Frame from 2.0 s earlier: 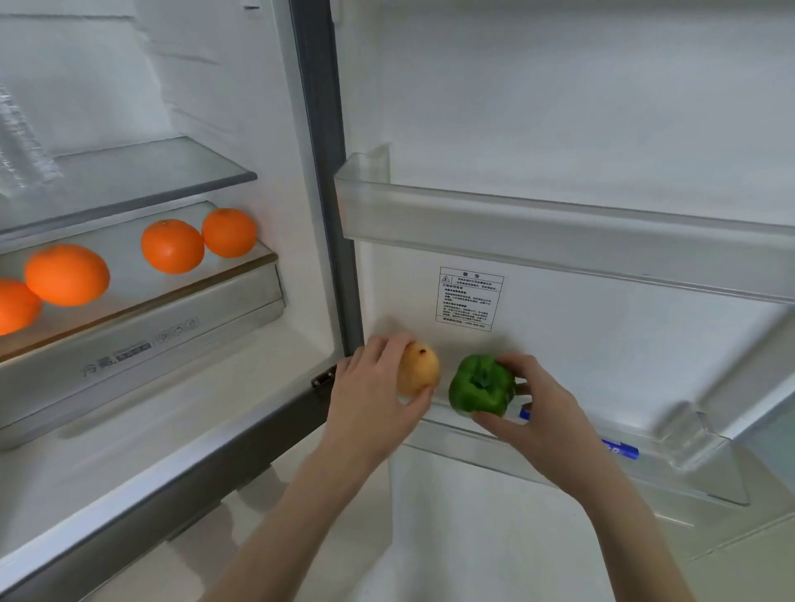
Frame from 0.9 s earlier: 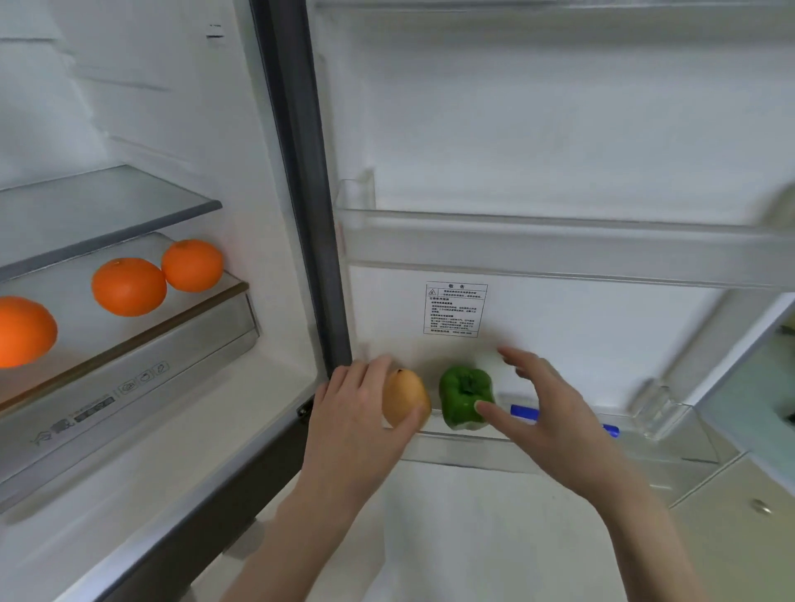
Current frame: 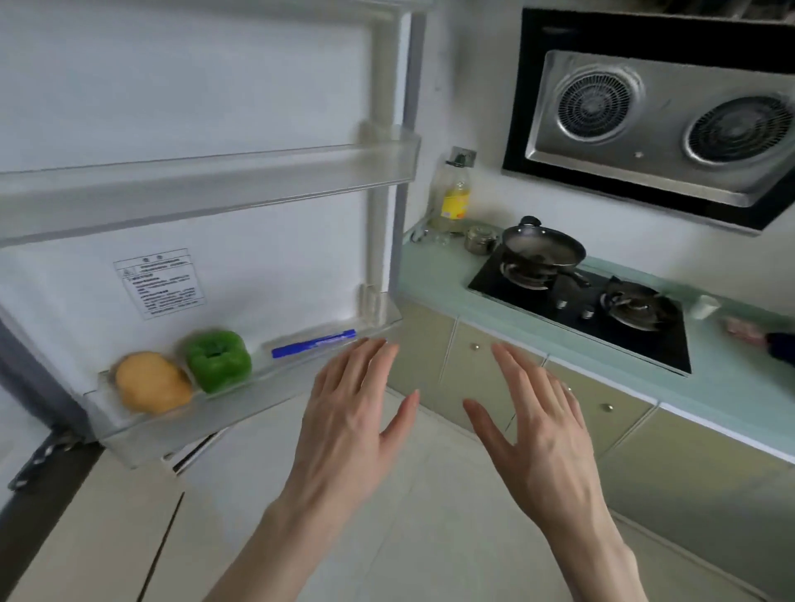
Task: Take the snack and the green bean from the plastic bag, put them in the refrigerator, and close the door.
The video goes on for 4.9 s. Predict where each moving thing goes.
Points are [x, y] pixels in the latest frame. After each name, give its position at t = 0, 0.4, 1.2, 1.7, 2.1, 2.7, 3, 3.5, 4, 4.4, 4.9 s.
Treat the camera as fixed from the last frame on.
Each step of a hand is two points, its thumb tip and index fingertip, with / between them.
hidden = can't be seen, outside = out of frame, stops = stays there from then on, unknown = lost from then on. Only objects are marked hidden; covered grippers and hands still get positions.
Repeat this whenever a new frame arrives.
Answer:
left hand: [408, 388]/[389, 349] [724, 438]/[697, 385] outside outside outside outside outside outside outside outside outside
right hand: [471, 402]/[495, 350] [780, 468]/outside outside outside outside outside outside outside outside outside outside

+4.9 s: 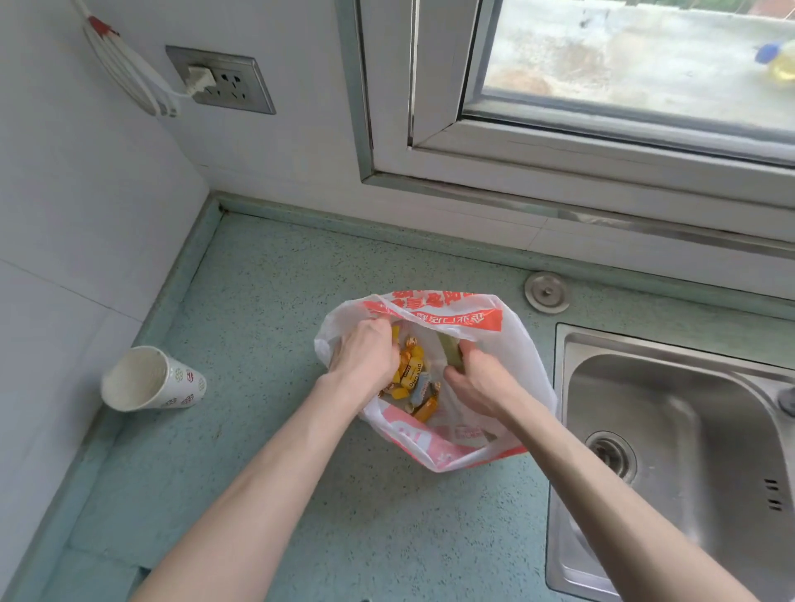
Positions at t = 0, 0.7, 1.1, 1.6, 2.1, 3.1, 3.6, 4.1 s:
white and red plastic bag: [435, 379] [427, 388] [434, 384] [433, 361] [433, 362] [423, 365] [425, 373] [425, 373]
green bean: [455, 355] hidden hidden [462, 284] [430, 378] [459, 369] [463, 386] [469, 386]
bunch of yellow and gold wrapped snacks: [405, 366] [405, 366] [405, 366] [405, 366] [405, 366] [405, 366] [416, 358] [432, 365]
left hand: [385, 337]/[384, 337] [411, 348]/[404, 342] [393, 379]/[383, 369] [407, 371]/[399, 348] [379, 370]/[403, 358] [393, 354]/[392, 350] [404, 376]/[402, 335] [406, 377]/[414, 340]
right hand: [452, 365]/[457, 359] [414, 375]/[418, 380] [443, 373]/[445, 378] [468, 297]/[462, 265] [408, 365]/[410, 370] [438, 348]/[441, 358] [443, 367]/[446, 372] [449, 368]/[450, 365]

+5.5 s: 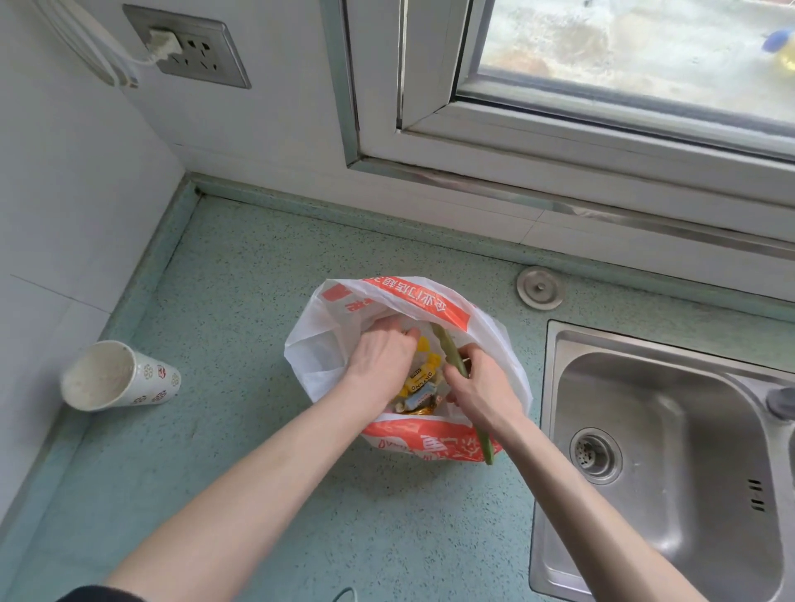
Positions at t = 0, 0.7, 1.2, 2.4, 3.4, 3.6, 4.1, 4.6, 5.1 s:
green bean: [466, 385] [430, 395] [430, 393] [457, 403] outside outside hidden hidden hidden
bunch of yellow and gold wrapped snacks: [420, 360] [352, 428] [356, 430] [331, 457] outside outside hidden hidden hidden
bunch of blue, gold and yellow wrapped snacks: [420, 397] [412, 418] [409, 415] [443, 466] hidden hidden hidden hidden hidden
left hand: [396, 347]/[404, 335] [368, 405]/[371, 378] [371, 409]/[370, 383] [359, 381]/[364, 371] outside outside unknown
right hand: [447, 364]/[449, 361] [414, 425]/[407, 383] [399, 407]/[414, 379] [411, 398]/[408, 376] outside unknown

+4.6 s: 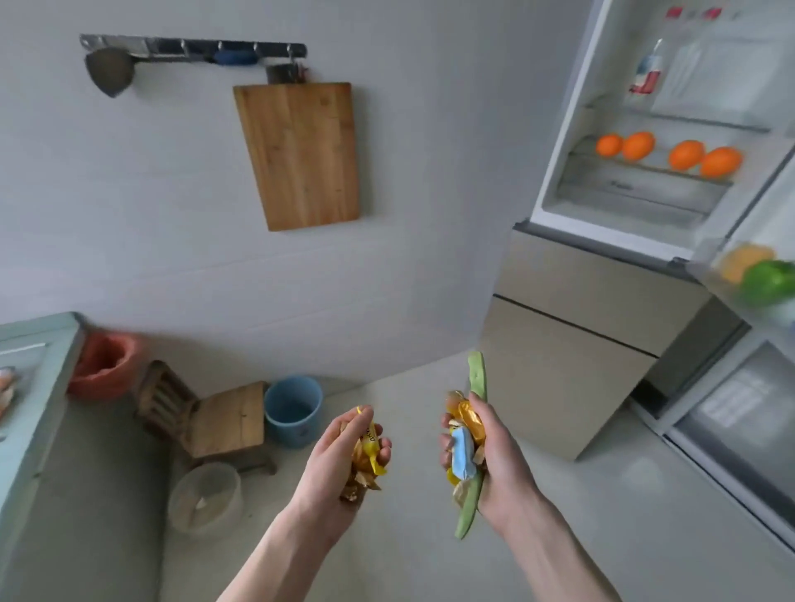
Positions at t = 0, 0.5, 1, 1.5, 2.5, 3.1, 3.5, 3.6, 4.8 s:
green bean: [476, 442] [602, 372] [681, 282] outside outside outside outside outside outside
bunch of yellow and gold wrapped snacks: [364, 459] [513, 356] [619, 270] [753, 159] outside outside outside stops
bunch of blue, gold and yellow wrapped snacks: [463, 444] [590, 366] [669, 278] [789, 185] outside outside outside stops
left hand: [375, 408]/[378, 414] [534, 322]/[537, 330] [644, 239]/[646, 250] [794, 136]/outside outside outside outside outside [769, 189]/[769, 199]
right hand: [462, 393]/[446, 410] [603, 327]/[576, 341] [688, 249]/[655, 259] outside/[771, 172] outside outside outside outside outside

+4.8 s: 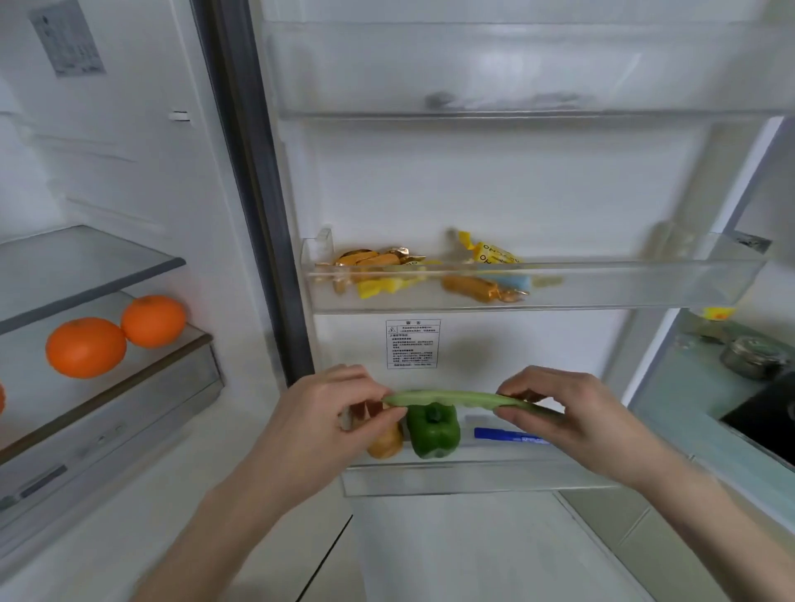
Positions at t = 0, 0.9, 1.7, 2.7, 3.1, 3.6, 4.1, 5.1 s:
green bean: [470, 400] [476, 421] [565, 449] hidden hidden hidden hidden hidden
refrigerator door: [509, 242] [509, 242] [509, 242] [502, 239] [548, 266] [567, 379] [317, 420] outside
left hand: [402, 410]/[397, 408] [447, 411]/[443, 392] [527, 444]/[506, 418] [735, 398]/[675, 357] outside/[792, 390] outside unknown
right hand: [503, 411]/[499, 406] [507, 423]/[495, 410] [648, 434]/[623, 394] [716, 311]/[680, 269] outside/[752, 335] outside outside outside

